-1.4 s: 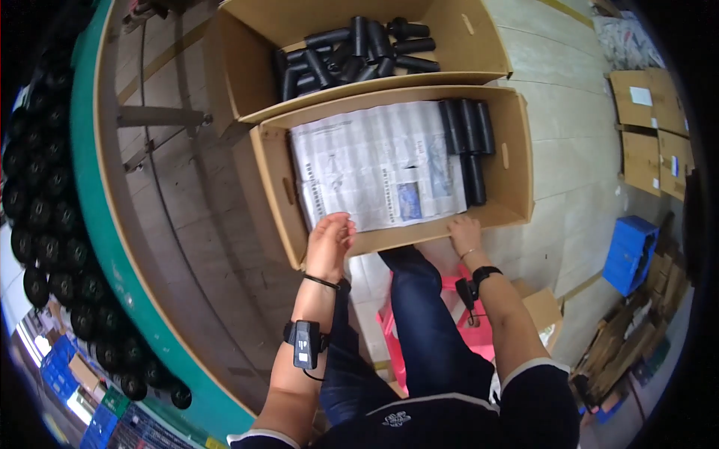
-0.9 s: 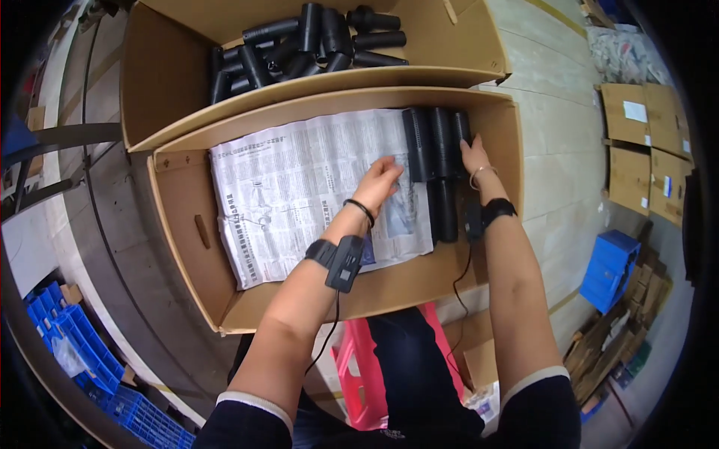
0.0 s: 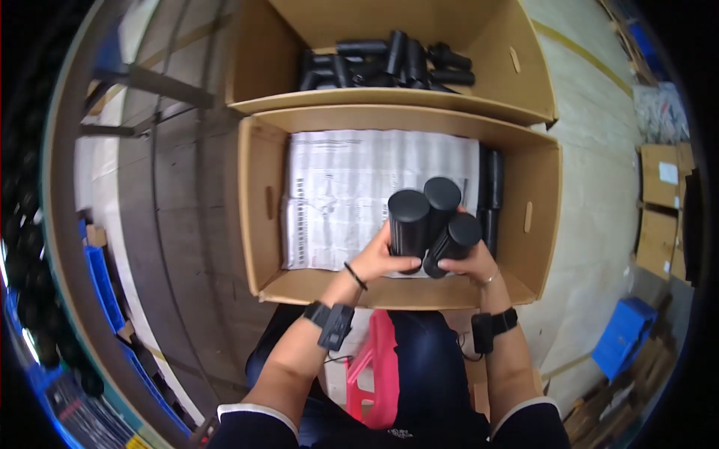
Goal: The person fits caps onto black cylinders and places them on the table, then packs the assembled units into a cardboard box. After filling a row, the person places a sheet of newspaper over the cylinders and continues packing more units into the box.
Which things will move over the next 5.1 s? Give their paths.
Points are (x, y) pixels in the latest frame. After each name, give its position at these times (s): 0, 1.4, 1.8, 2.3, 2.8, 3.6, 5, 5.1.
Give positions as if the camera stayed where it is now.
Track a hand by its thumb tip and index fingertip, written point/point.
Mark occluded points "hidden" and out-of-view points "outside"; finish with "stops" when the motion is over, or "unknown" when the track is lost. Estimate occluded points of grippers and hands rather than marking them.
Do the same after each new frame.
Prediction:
black cylinder: (409, 229) outside outside outside outside (82, 384) stops
black cylinder: (440, 205) outside outside outside outside outside outside outside
black cylinder: (454, 242) (159, 426) outside outside outside outside outside outside
left hand: (416, 264)/(413, 214) outside outside outside outside outside outside outside
right hand: (440, 267)/(452, 206) (162, 439)/(140, 411) outside outside outside (88, 403)/(74, 388) outside outside

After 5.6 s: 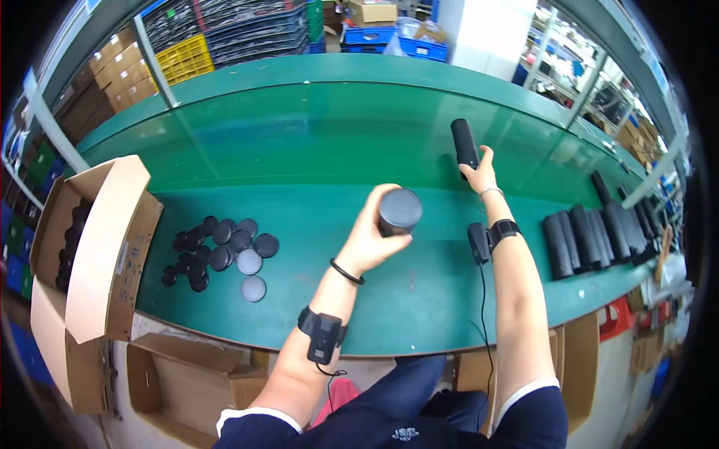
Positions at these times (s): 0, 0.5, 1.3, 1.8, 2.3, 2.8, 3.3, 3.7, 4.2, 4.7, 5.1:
black cylinder: (464, 146) (440, 149) stops
black cylinder: (398, 212) (429, 247) (402, 218) (398, 144) stops
newspaper sheet: (520, 393) (520, 393) (520, 393) (520, 393) (520, 393) (493, 387) (504, 395) outside outside outside outside
left hand: (414, 239)/(403, 187) (438, 272)/(438, 217) (355, 201)/(383, 187) (374, 203)/(364, 190) (461, 409)/(476, 400) (450, 378)/(455, 369) (455, 380)/(460, 372) (451, 374)/(455, 366) (458, 376)/(463, 370) (456, 422)/(461, 421) (457, 383)/(460, 380)
right hand: (465, 167)/(481, 150) (451, 216)/(437, 216) (416, 257)/(423, 199) (408, 170)/(422, 150) (537, 426)/(536, 426) (478, 435)/(479, 438) (494, 433)/(495, 433) outside unknown

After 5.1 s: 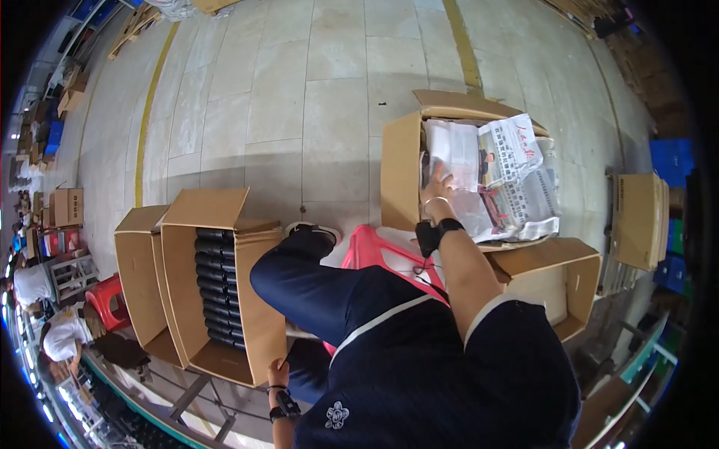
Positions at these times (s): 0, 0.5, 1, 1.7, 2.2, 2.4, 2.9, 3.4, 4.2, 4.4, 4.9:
newspaper sheet: (491, 180) (497, 179) (494, 186) (488, 196) (496, 195) (495, 183) hidden hidden hidden hidden hidden
bunch of black cylinders: (231, 269) (231, 269) (231, 269) (231, 269) (231, 269) (231, 269) (231, 269) (263, 263) (259, 266) stops
left hand: (286, 358)/(282, 354) (293, 329)/(287, 322) (302, 341)/(293, 332) (287, 340)/(281, 334) (301, 346)/(294, 339) (302, 343)/(296, 337) (250, 319)/(250, 315) (252, 302)/(252, 307) (249, 295)/(245, 298) (248, 285)/(254, 297) (246, 285)/(248, 285)
right hand: (436, 185)/(452, 165) (444, 210)/(445, 190) (469, 172)/(471, 156) (516, 224)/(518, 205) (436, 232)/(442, 213) (452, 217)/(459, 202) (251, 232)/(238, 219) (256, 223)/(256, 211) (240, 246)/(246, 225) (239, 249)/(251, 227) (245, 257)/(249, 248)

